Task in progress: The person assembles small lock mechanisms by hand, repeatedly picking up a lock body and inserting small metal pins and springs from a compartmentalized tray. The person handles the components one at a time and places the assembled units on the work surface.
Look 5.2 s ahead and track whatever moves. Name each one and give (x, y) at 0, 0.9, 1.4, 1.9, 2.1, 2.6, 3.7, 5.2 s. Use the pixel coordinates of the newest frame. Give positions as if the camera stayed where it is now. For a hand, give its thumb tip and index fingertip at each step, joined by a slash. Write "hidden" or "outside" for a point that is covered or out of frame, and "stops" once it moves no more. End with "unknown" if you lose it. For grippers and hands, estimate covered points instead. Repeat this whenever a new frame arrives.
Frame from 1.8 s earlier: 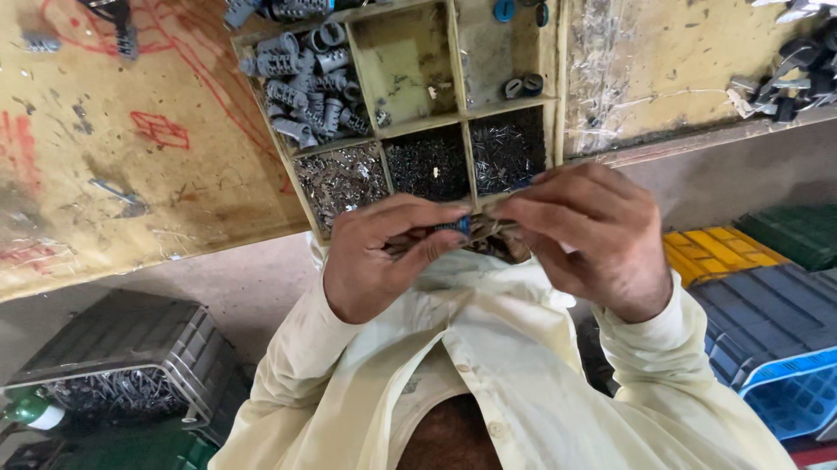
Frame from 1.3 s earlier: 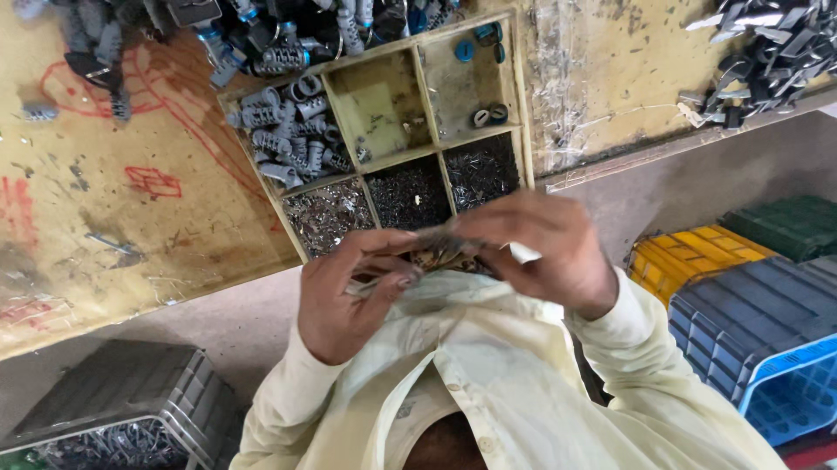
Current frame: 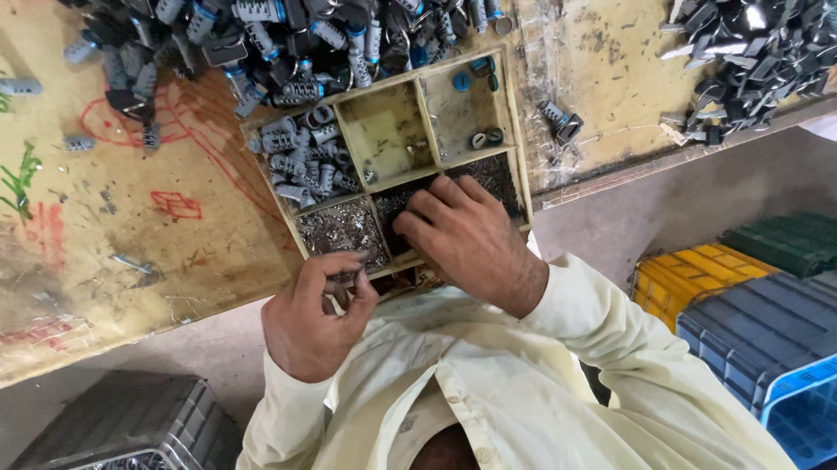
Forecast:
small metal lock shutter: (362, 261) (390, 246) (422, 247) (425, 250) (423, 252) (424, 252) (444, 258) (426, 252)
left hand: (366, 277)/(350, 267) (377, 258)/(370, 248) (406, 261)/(413, 243) (405, 262)/(411, 246) (406, 268)/(411, 250) (414, 268)/(416, 252) (437, 271)/(441, 258) (419, 274)/(413, 262)
right hand: (418, 244)/(406, 224) (417, 250)/(409, 235) (437, 251)/(437, 248) (437, 250)/(442, 246) (433, 256)/(443, 246) (465, 213)/(461, 206) (489, 197)/(491, 195) (437, 264)/(446, 251)

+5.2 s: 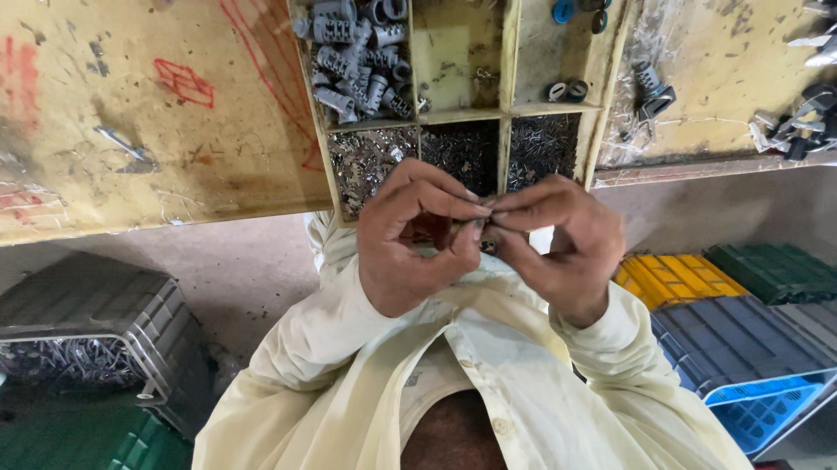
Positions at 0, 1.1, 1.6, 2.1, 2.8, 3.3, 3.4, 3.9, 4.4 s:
grey lock cylinder: hidden hidden hidden (449, 219) (447, 226) (485, 227) (478, 247) (464, 232) (477, 221)
blue lock cap: (562, 12) (562, 12) (562, 12) (562, 12) (562, 12) (562, 12) (562, 12) (522, 126) (490, 219)
small metal lock shutter: (485, 213) (313, 210) (350, 205) (438, 244) hidden hidden hidden hidden hidden
left hand: (471, 236)/(468, 220) (314, 220)/(305, 204) (350, 220)/(339, 205) (424, 249)/(422, 234) (440, 242)/(422, 224) (469, 250)/(469, 214) (471, 269)/(473, 238) (456, 260)/(461, 224) (468, 237)/(474, 200)
right hand: (492, 228)/(511, 217) (370, 88)/(374, 74) (364, 86)/(370, 68) (466, 231)/(455, 209) (472, 225)/(453, 204) (485, 212)/(503, 201) (464, 252)/(488, 243) (582, 43)/(594, 21) (507, 227)/(512, 209)

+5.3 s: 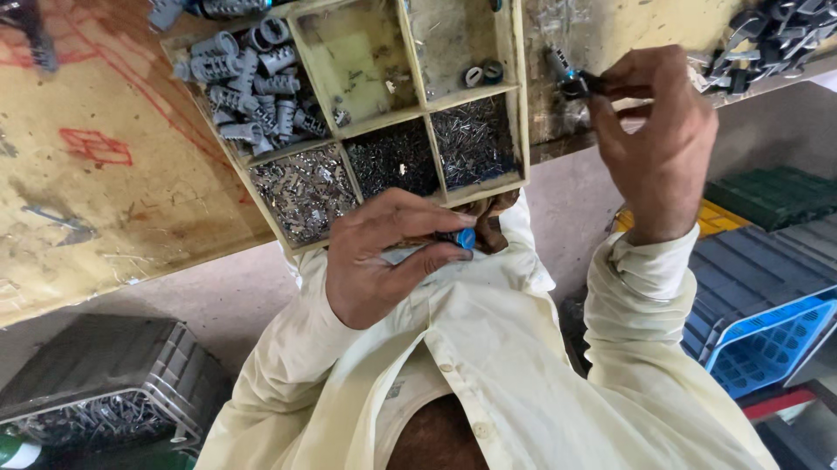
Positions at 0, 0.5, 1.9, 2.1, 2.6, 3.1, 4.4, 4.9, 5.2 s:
grey lock cylinder with black keys: (573, 78) (440, 188) hidden hidden hidden hidden hidden hidden hidden
small metal lock shutter: hidden hidden hidden (303, 229) (298, 268) (343, 253) (389, 218) (391, 227) (395, 229)
left hand: (454, 256)/(459, 221) (422, 247)/(432, 221) (305, 232)/(285, 217) (304, 233)/(288, 223) (296, 275)/(285, 265) (336, 262)/(336, 246) (369, 229)/(373, 206) (383, 249)/(388, 224) (385, 248)/(387, 225)
right hand: (585, 90)/(618, 68) (453, 234)/(472, 209) (374, 196)/(365, 180) (356, 199)/(355, 186) (382, 209)/(382, 189) (387, 231)/(394, 208) (414, 219)/(425, 150) (446, 152)/(454, 141) (466, 168)/(473, 159)

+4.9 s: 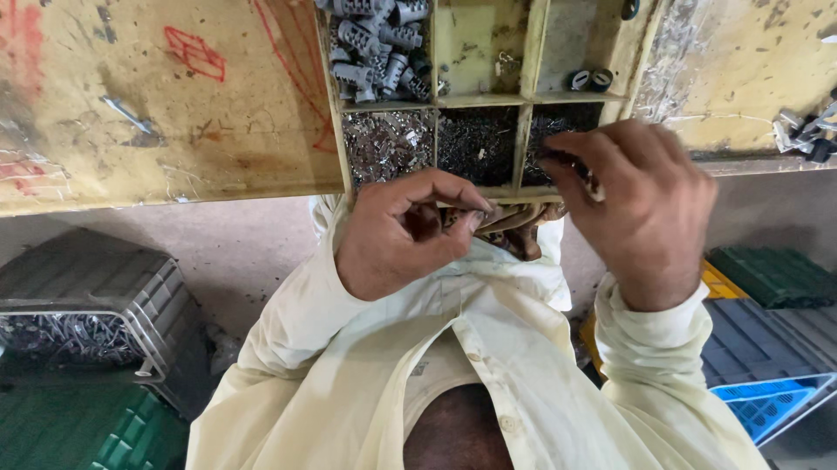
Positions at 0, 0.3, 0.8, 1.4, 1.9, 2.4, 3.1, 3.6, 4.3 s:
grey lock cylinder: hidden hidden hidden hidden hidden (469, 216) (473, 208) (467, 198) (463, 212)
small metal lock shutter: (481, 213) (490, 215) (517, 193) (487, 198) (356, 188) (429, 219) (450, 207) stops
left hand: (468, 232)/(477, 209) (475, 230)/(482, 209) (498, 199)/(518, 196) (476, 209)/(482, 196) (346, 199)/(347, 183) (416, 235)/(418, 215) (443, 224)/(432, 207) (440, 220)/(432, 202) (443, 224)/(429, 212)
right hand: (546, 155)/(561, 146) (561, 175)/(576, 167) (529, 195)/(553, 193) (499, 200)/(518, 198) (378, 135)/(361, 112) (466, 229)/(468, 196) (473, 207)/(484, 179) (462, 200)/(460, 208) (470, 211)/(469, 187)

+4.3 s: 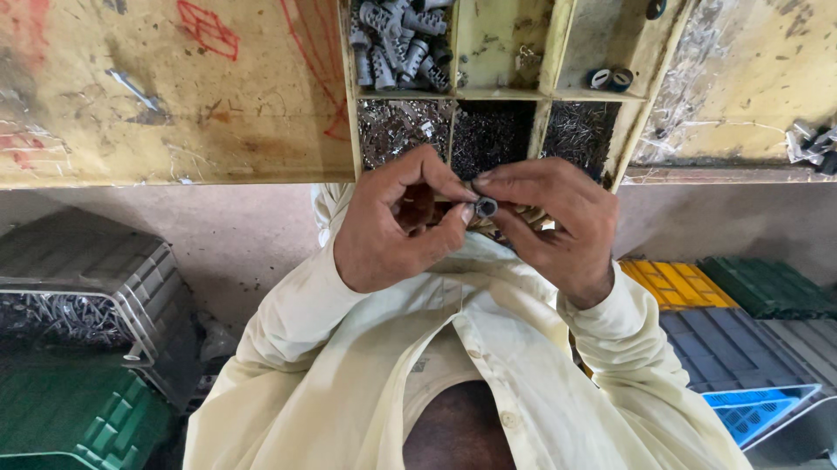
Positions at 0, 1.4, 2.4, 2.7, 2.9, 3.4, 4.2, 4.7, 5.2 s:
grey lock cylinder: (485, 208) (514, 204) (517, 214) (511, 208) (514, 205) (541, 275) (552, 219) (550, 220) (527, 232)
blue lock cap: hidden hidden (538, 205) (523, 198) (519, 211) (553, 281) (562, 223) (562, 224) (541, 236)
black-headed key: hidden hidden hidden hidden hidden hidden (810, 103) (812, 144) (590, 241)
left hand: (465, 219)/(452, 205) (499, 234)/(504, 197) (502, 230)/(527, 201) (500, 225)/(519, 190) (501, 223)/(514, 183) (535, 299)/(555, 262) (551, 239)/(570, 203) (550, 240)/(567, 209) (536, 249)/(550, 219)
right hand: (491, 207)/(494, 182) (508, 187)/(531, 181) (546, 209)/(564, 216) (539, 208)/(558, 186) (542, 218)/(550, 201) (570, 272)/(576, 251) (774, 138)/(820, 107) (831, 142)/outside (599, 254)/(625, 236)

